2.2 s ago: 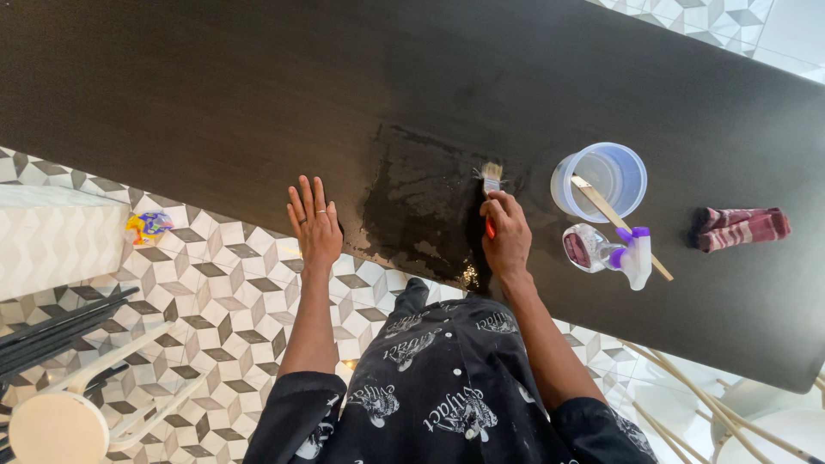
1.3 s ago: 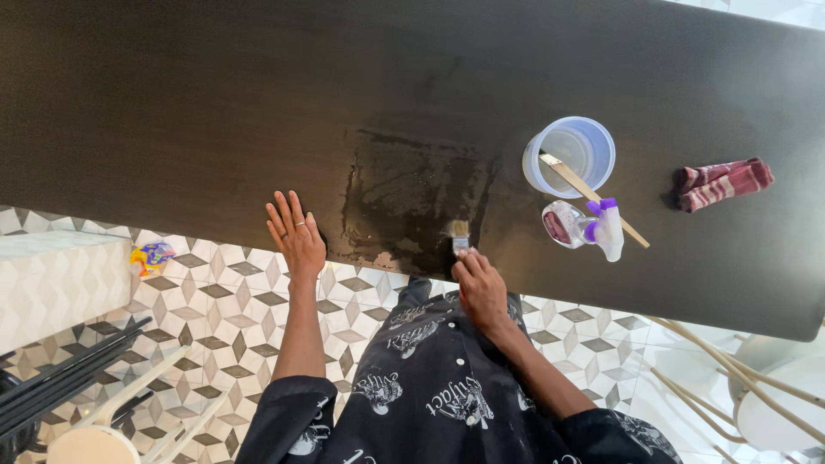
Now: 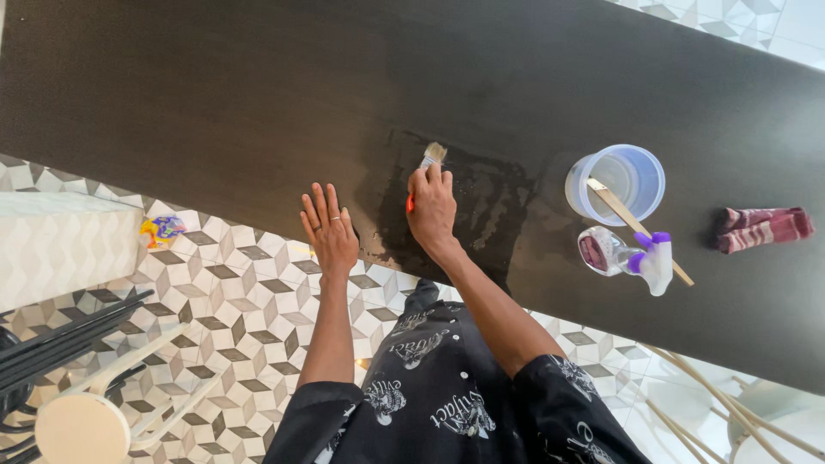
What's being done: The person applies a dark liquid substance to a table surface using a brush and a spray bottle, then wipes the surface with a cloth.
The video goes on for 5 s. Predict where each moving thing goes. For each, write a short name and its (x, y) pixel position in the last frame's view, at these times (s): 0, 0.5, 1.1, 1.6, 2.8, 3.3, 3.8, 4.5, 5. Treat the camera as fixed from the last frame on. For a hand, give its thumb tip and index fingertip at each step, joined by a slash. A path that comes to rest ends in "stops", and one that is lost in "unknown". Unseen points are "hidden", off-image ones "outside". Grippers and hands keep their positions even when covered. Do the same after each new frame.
paintbrush with orange-red handle: (423, 175) (405, 178) (476, 213) (406, 203) (416, 237) (429, 219) (434, 272) (467, 208) (447, 282)
right hand: (417, 194)/(416, 186) (406, 203)/(402, 194) (470, 235)/(466, 222) (401, 221)/(395, 213) (416, 258)/(409, 248) (431, 244)/(425, 230) (433, 299)/(427, 290) (465, 229)/(462, 222) (447, 305)/(442, 297)

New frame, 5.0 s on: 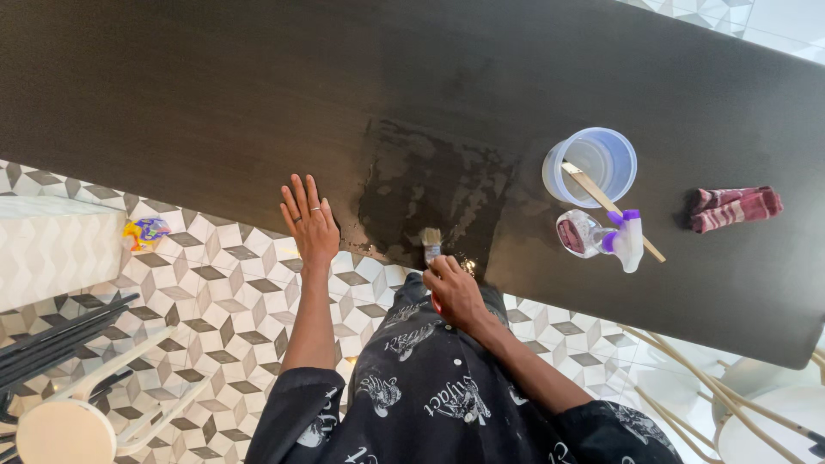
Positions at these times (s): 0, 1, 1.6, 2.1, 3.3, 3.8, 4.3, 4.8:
paintbrush with orange-red handle: (433, 266) (414, 169) (369, 193) (365, 269) (421, 265) (442, 272) (489, 195) (439, 273)
right hand: (433, 289)/(428, 281) (410, 187)/(406, 182) (367, 214)/(362, 206) (366, 296)/(358, 284) (434, 291)/(426, 287) (447, 301)/(440, 294) (486, 218)/(484, 213) (440, 291)/(438, 290)

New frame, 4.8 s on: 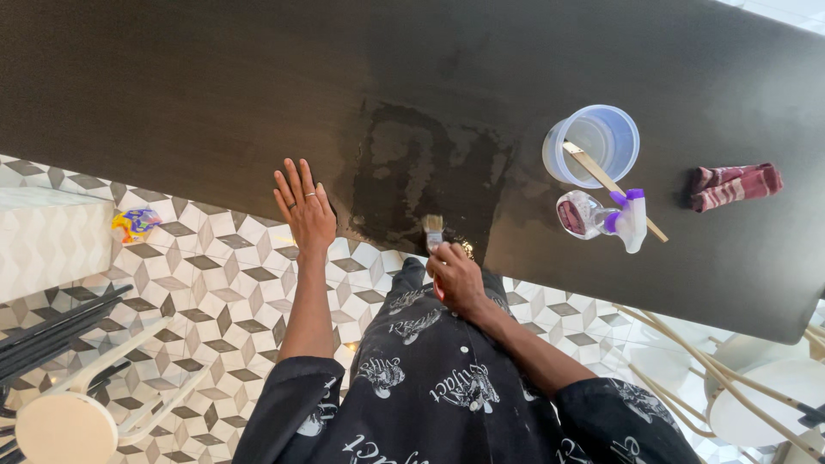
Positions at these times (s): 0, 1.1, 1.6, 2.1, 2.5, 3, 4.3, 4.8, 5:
paintbrush with orange-red handle: (436, 253) (414, 249) (395, 159) (371, 242) (366, 236) (374, 165) (504, 171) (408, 166) (404, 186)
right hand: (437, 270)/(435, 269) (418, 269)/(409, 261) (396, 181)/(391, 176) (376, 267)/(366, 261) (366, 258)/(364, 253) (379, 186)/(373, 183) (502, 192)/(500, 189) (408, 187)/(404, 187) (408, 210)/(403, 209)

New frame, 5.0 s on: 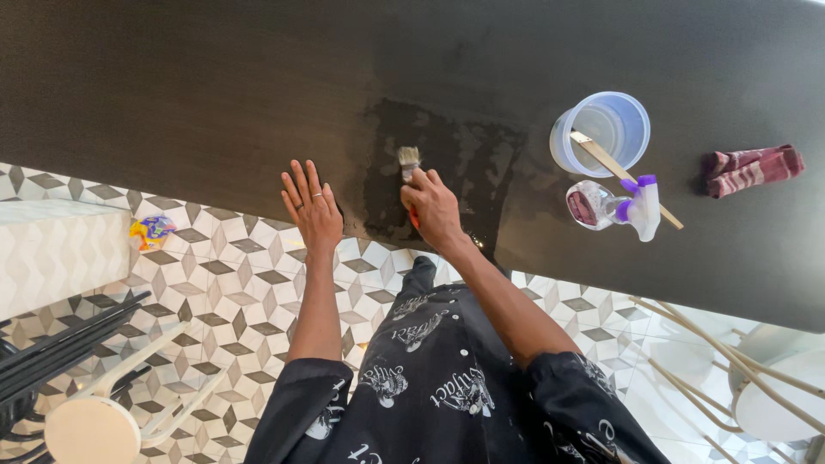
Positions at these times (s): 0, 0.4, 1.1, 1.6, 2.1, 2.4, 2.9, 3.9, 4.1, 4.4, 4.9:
paintbrush with orange-red handle: (411, 183) (482, 171) (502, 167) (479, 234) (400, 256) (400, 259) (496, 288) (360, 251) (362, 245) (371, 200) (387, 140)
right hand: (416, 207)/(411, 206) (479, 190)/(479, 190) (498, 182)/(497, 182) (476, 253)/(473, 250) (402, 278)/(394, 272) (406, 281)/(400, 277) (502, 307)/(495, 302) (368, 275)/(364, 271) (370, 267)/(364, 262) (379, 221)/(376, 220) (396, 157)/(391, 156)

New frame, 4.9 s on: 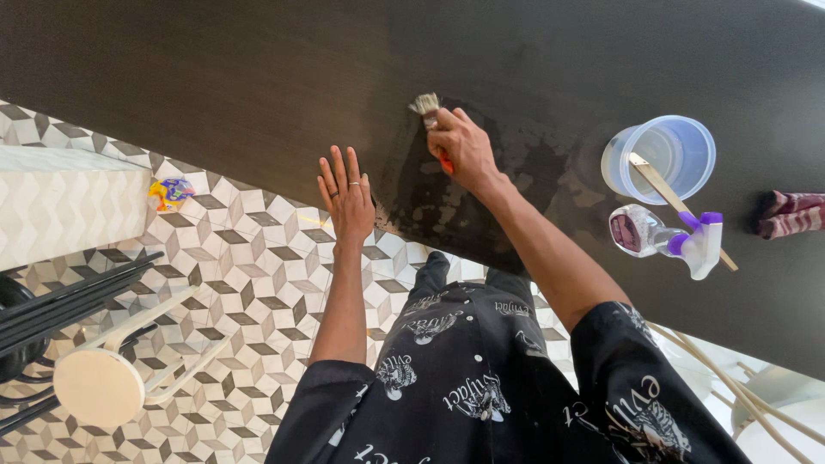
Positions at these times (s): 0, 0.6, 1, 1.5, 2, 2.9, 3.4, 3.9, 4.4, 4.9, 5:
paintbrush with orange-red handle: (436, 131) (404, 243) (457, 151) (430, 239) (495, 144) (491, 172) (442, 261) (522, 239) (477, 218) (511, 216) (534, 218)
right hand: (442, 150)/(438, 149) (415, 273)/(412, 269) (465, 172)/(462, 173) (436, 259)/(435, 259) (503, 169)/(499, 168) (497, 196)/(497, 194) (450, 280)/(449, 278) (521, 238)/(530, 240) (468, 228)/(474, 221) (504, 219)/(513, 218) (527, 219)/(537, 219)

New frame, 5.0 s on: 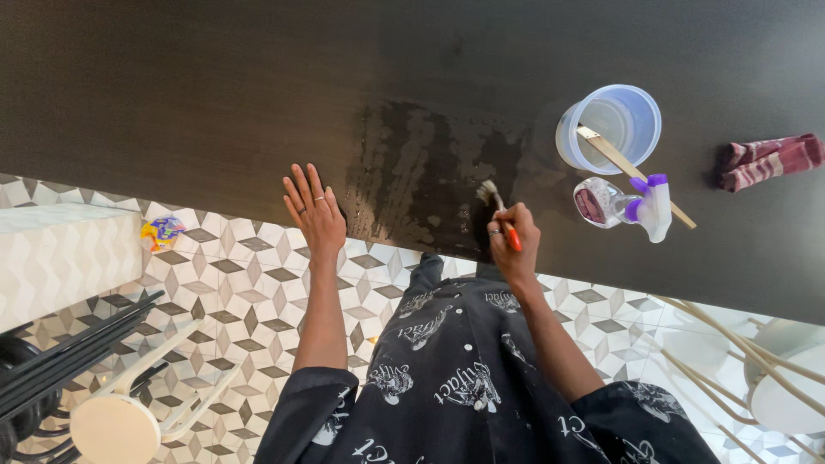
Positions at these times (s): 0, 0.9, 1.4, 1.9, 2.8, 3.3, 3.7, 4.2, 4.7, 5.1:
paintbrush with orange-red handle: (503, 215) (500, 188) (452, 154) (513, 150) (639, 153) (599, 139) (612, 157) stops
maroon striped cloth: (770, 161) (770, 161) (770, 161) (770, 161) (770, 161) (770, 161) (770, 161) (730, 163) (742, 209) (660, 234)
left hand: (328, 190)/(309, 165) (327, 189)/(308, 164) (328, 189)/(310, 164) (329, 187)/(309, 162) (434, 192)/(432, 176) (480, 183)/(479, 166) (513, 169)/(519, 154) (631, 202)/(647, 186) (680, 249)/(687, 232) (632, 233)/(623, 192)
right hand: (495, 218)/(504, 216) (489, 194)/(498, 189) (442, 163)/(450, 155) (501, 152)/(509, 149) (591, 139)/(590, 126) (566, 135)/(557, 123) (616, 139)/(615, 135) (633, 188)/(647, 173) (620, 217)/(639, 207) (578, 249)/(599, 221)

